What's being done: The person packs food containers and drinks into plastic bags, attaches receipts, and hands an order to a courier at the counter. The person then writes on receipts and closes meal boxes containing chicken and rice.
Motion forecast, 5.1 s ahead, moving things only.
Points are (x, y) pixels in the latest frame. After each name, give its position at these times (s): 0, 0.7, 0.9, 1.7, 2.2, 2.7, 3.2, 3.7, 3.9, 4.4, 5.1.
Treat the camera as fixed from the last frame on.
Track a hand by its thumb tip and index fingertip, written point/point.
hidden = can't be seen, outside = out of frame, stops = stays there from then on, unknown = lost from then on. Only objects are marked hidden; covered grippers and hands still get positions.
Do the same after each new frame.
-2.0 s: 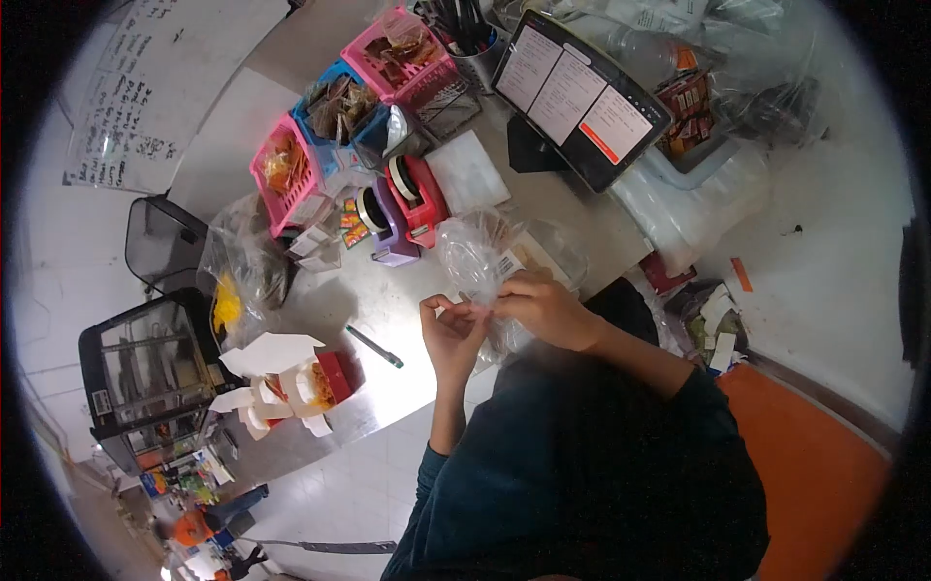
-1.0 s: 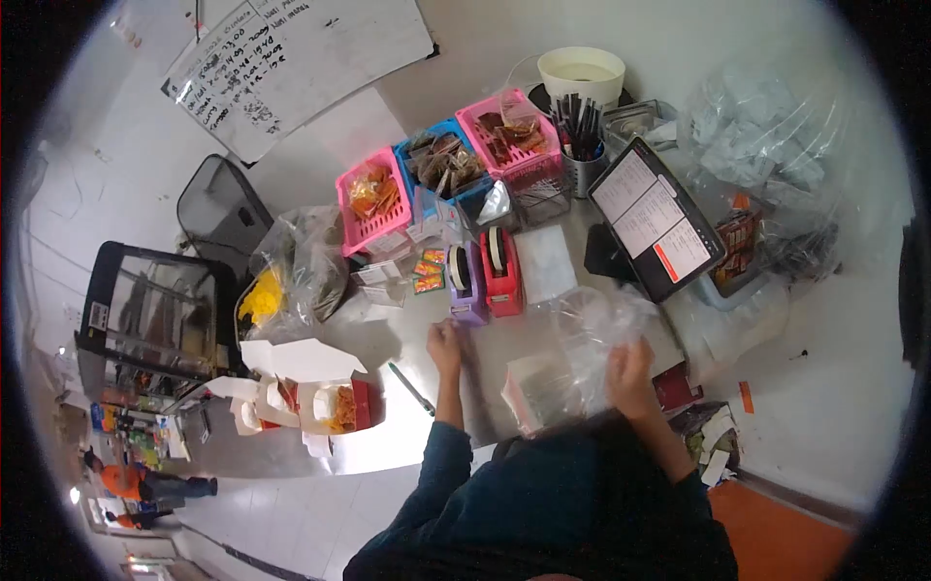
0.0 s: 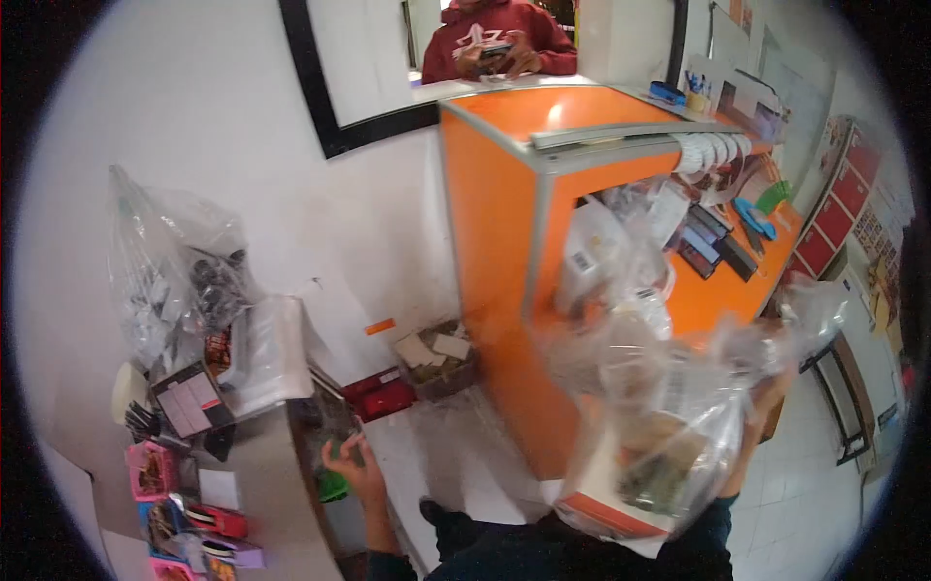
clear plastic bag with food box and drink cup: (658, 436) (726, 310) (704, 305) (704, 310) (715, 288) (722, 291) stops
small clear plastic bag of food with receipt: (640, 298) (640, 298) (640, 298) (640, 298) (640, 298) (635, 283) (645, 277) (705, 243) (764, 234) (662, 105) (615, 86)
left hand: (367, 442)/(334, 438) (559, 389)/(529, 394) (564, 386)/(532, 394) (562, 398)/(547, 402) (566, 396)/(549, 407) (574, 384)/(562, 399) (580, 400)/(568, 442) (718, 281)/(714, 280) (724, 275)/(707, 273) (660, 118)/(642, 71) (670, 129)/(703, 107)
right hand: (772, 363)/(754, 333) (757, 274)/(754, 273) (734, 276)/(732, 270) (749, 287)/(736, 280) (740, 238)/(732, 241) (625, 255)/(617, 247) (644, 262)/(627, 258) (699, 209)/(690, 208) (763, 203)/(748, 193) (648, 51)/(638, 45) (734, 212)/(721, 209)

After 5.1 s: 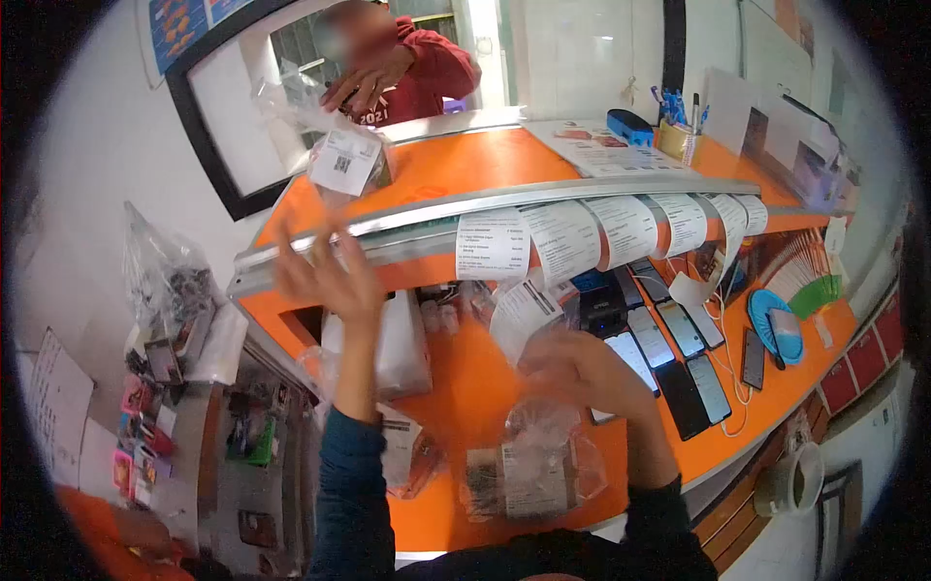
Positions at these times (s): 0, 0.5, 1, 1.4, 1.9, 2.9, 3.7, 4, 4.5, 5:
long printed receipt: (492, 245) (599, 358) (591, 482) (575, 511) (565, 502) (529, 474) (529, 474) hidden hidden hidden
left hand: (340, 237)/(310, 208) (589, 366)/(513, 336) (605, 446)/(642, 403) (578, 441)/(614, 392) (561, 465)/(608, 408) (502, 511)/(444, 499) (455, 547)/(418, 513) outside/(285, 574) outside outside
right hand: (543, 378)/(538, 360) (659, 405)/(627, 354) (595, 499)/(594, 458) (581, 526)/(585, 486) (575, 511)/(593, 462) (585, 529)/(575, 505) (434, 511)/(445, 490) (271, 564)/(256, 553) (192, 546)/(193, 545) (184, 560)/(170, 556)

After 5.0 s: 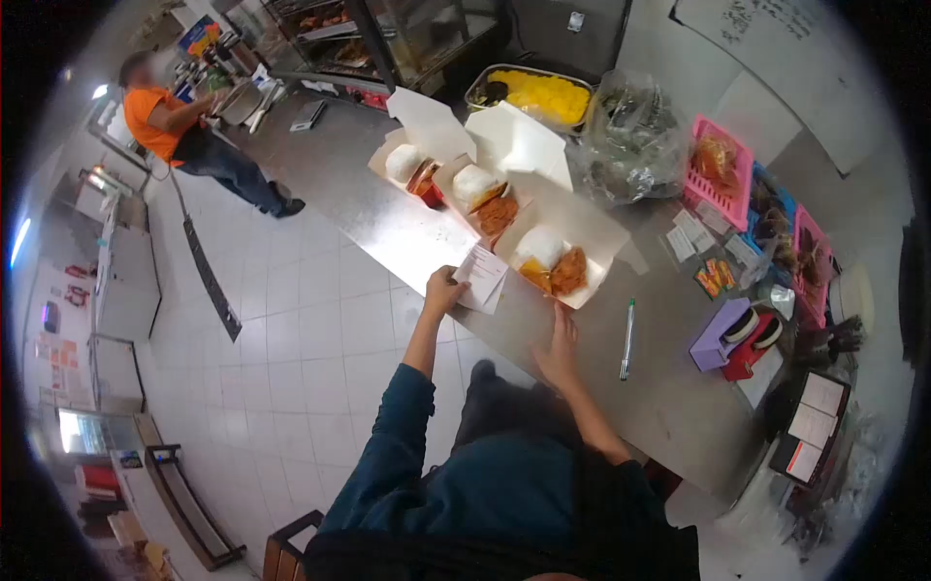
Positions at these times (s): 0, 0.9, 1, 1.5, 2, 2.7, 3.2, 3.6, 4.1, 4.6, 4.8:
curled white order receipt: (477, 273) (412, 237) (415, 233) (418, 214) (409, 204) (405, 222) stops
white order receipt: (490, 292) (476, 272) (474, 271) (470, 266) (474, 269) (530, 328) (665, 362) (641, 340) stops
pen with green tip: (627, 340) (627, 340) (627, 340) (627, 340) (627, 340) (627, 340) (617, 361) (563, 367) (586, 355) (607, 370) (588, 360)
left hand: (467, 283)/(458, 275) (395, 235)/(391, 225) (399, 231)/(401, 221) (418, 220)/(411, 201) (414, 216)/(408, 202) (509, 318)/(508, 307) (622, 364)/(630, 362) (588, 349)/(584, 350) (616, 332)/(615, 330) (642, 358)/(639, 355) (628, 341)/(626, 341)
right hand: (538, 339)/(554, 305) (470, 307)/(476, 282) (469, 306)/(476, 282) (462, 302)/(464, 275) (461, 298)/(465, 274) (533, 347)/(571, 309) (666, 375)/(680, 355) (633, 358)/(656, 331) (626, 360)/(665, 325) (635, 364)/(663, 325) (635, 364)/(665, 323)

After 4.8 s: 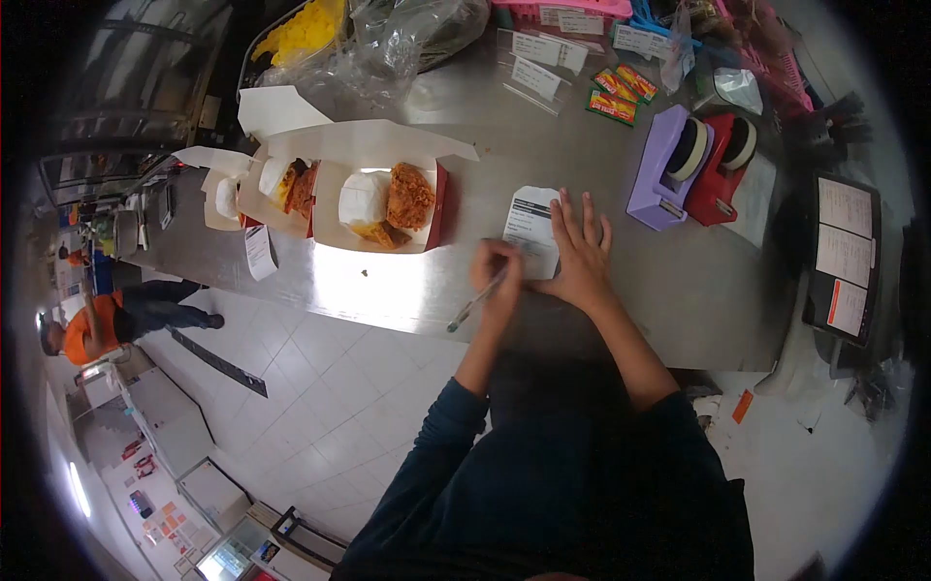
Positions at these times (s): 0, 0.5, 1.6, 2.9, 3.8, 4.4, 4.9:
pen with green tip: (479, 298) (506, 298) (377, 283) hidden outside outside outside
left hand: (516, 251)/(512, 253) (529, 258)/(523, 258) (357, 265)/(346, 283) unknown
right hand: (550, 267)/(559, 200) (539, 273)/(557, 200) (530, 286)/(549, 206) unknown

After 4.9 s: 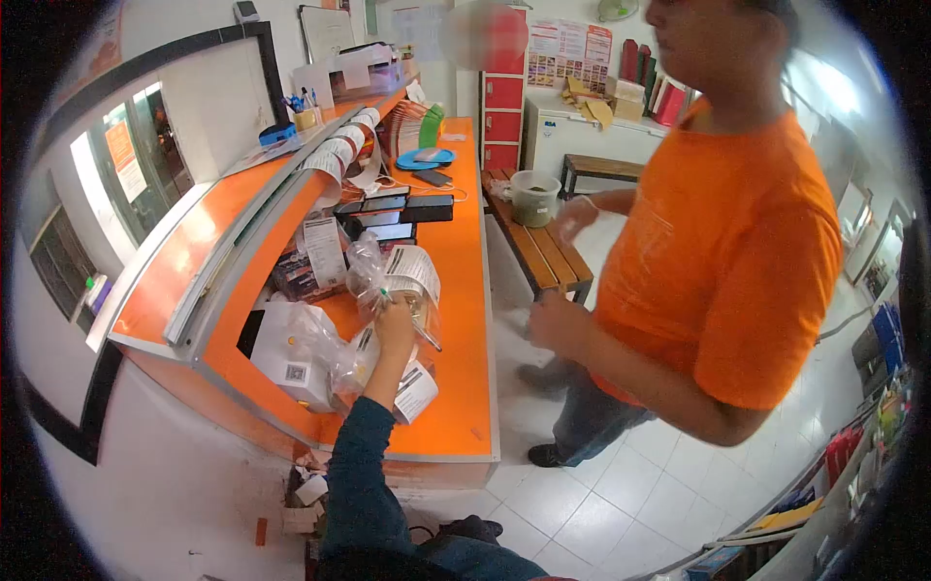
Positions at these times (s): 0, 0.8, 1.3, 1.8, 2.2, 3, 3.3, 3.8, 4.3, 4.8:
pen with green tip: (413, 322) (421, 316) (511, 370) (654, 567) hidden hidden outside outside outside outside
left hand: (400, 307)/(397, 305) (419, 308)/(409, 298) (531, 386)/(529, 372) (672, 568)/(673, 560) unknown

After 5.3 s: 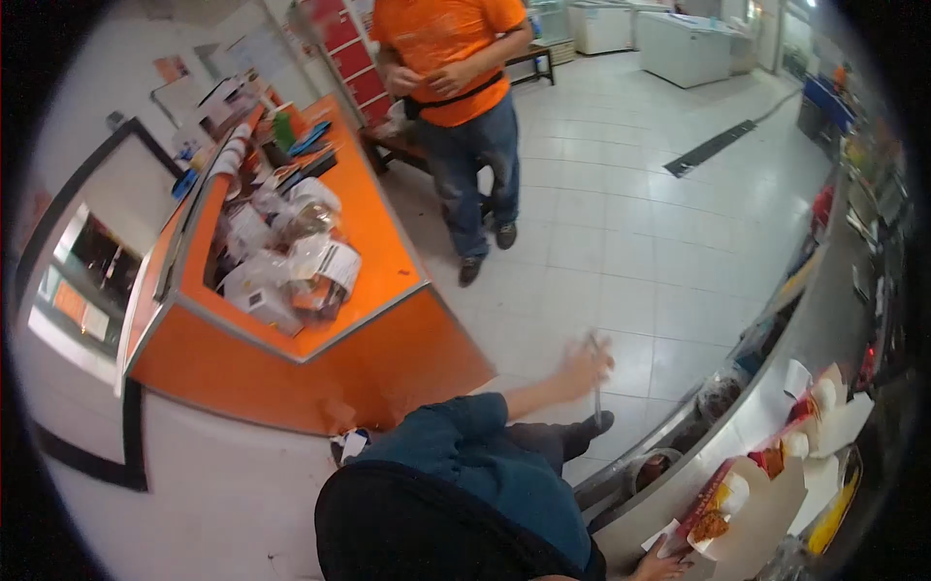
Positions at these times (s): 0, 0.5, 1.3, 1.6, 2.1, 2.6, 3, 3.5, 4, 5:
clear plastic bag with blue and orange box: (320, 276) (320, 272) (362, 258) (360, 248) (332, 272) (320, 276) (321, 273) (321, 273) hidden hidden
pen with green tip: (596, 381) (523, 329) (400, 243) (407, 241) (321, 259) (297, 264) (311, 275) (508, 315) (568, 384) (673, 510)
left hand: (599, 376)/(604, 366) (303, 267)/(286, 257) (390, 235)/(391, 231) (398, 235)/(397, 227) (333, 253)/(323, 246) (298, 256)/(289, 256) (317, 262)/(299, 260) (515, 309)/(507, 298) (680, 480)/(677, 488) (676, 534)/(677, 530)
right hand: (661, 534)/(691, 551) (623, 456)/(673, 459) (571, 388)/(615, 372) (574, 385)/(615, 368) (583, 382)/(621, 369) (593, 381)/(629, 367) (598, 378)/(631, 366) (645, 412)/(677, 407) (663, 537)/(686, 552) (643, 543)/(682, 560)

